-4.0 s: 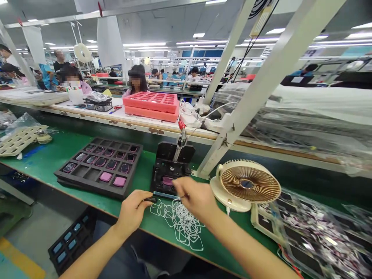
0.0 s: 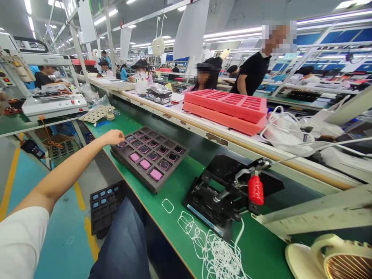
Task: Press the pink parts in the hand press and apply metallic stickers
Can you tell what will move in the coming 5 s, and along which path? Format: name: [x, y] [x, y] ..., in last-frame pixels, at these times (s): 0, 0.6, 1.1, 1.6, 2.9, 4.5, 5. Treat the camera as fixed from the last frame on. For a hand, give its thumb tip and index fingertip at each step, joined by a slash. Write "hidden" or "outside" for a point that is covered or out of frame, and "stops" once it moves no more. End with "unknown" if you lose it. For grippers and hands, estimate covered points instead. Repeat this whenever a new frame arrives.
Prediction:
pink smartwatch case: [121, 143] [121, 139] [173, 254] outside [193, 273] outside [186, 277]
left hand: [127, 140]/[123, 140] [127, 139]/[125, 137] [178, 247]/[182, 238] outside outside/[205, 264] [182, 278]/[186, 265] unknown

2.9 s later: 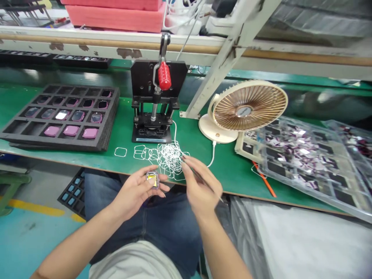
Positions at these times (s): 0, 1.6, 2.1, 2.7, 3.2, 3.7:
pink smartwatch case: [152, 180] [148, 197] [150, 187] [153, 171] [147, 172] [149, 177]
black tweezers: [198, 174] [321, 164] hidden hidden [170, 208] [171, 204]
left hand: [157, 179]/[159, 168] [148, 190]/[151, 178] unknown
right hand: [183, 168]/[183, 164] [314, 166]/[317, 169] unknown

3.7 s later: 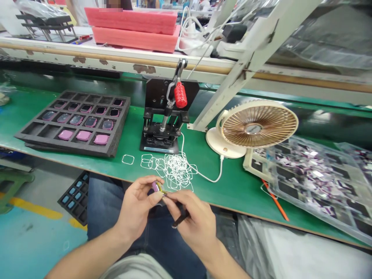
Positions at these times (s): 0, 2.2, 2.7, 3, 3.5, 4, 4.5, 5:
pink smartwatch case: [158, 188] hidden hidden hidden [147, 196] [147, 196] [144, 191] [144, 178]
black tweezers: [180, 219] hidden hidden hidden [180, 225] [173, 228] [163, 228] [165, 213]

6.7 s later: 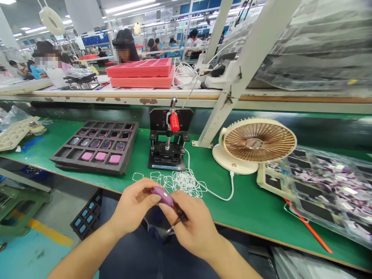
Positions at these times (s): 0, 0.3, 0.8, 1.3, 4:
pink smartwatch case: [163, 196] [165, 202] [162, 191] [166, 169] [163, 152]
black tweezers: [179, 215] [182, 229] [186, 180] hidden hidden
left hand: [159, 195]/[161, 188] [161, 198]/[162, 194] [156, 189]/[165, 185] [167, 169]/[170, 168] [161, 162]/[165, 155]
right hand: [164, 204]/[167, 210] [167, 206]/[163, 205] [174, 170]/[177, 183] [168, 121]/[164, 114] unknown

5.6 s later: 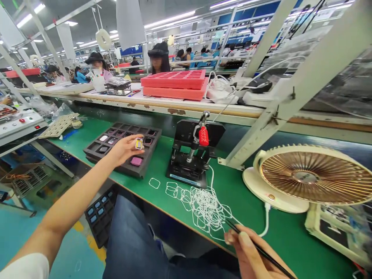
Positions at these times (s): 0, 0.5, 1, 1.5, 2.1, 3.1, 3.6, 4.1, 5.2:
pink smartwatch case: [139, 143] [173, 221] [178, 223] [178, 224] [181, 222] [181, 227] [193, 247] [209, 237] [201, 226]
black tweezers: [259, 248] [211, 265] [213, 266] [211, 270] [215, 265] outside outside outside [232, 278]
left hand: [140, 144]/[144, 139] [185, 223]/[188, 214] [190, 226]/[192, 218] [188, 227]/[191, 215] [184, 218]/[189, 211] [183, 223]/[181, 208] [192, 235]/[193, 232] [204, 225]/[203, 223] [197, 230]/[195, 215]
right hand: [230, 232]/[229, 224] [186, 237]/[182, 232] [190, 242]/[186, 236] [189, 243]/[184, 235] [198, 242]/[195, 237] outside outside outside [205, 243]/[204, 236]

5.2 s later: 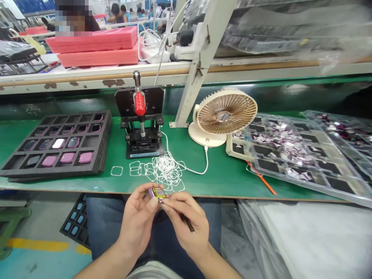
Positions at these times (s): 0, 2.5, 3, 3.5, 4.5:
pink smartwatch case: [158, 194] hidden [131, 215] [140, 213] [141, 201]
black tweezers: [187, 222] hidden [169, 203] [172, 238] [159, 215]

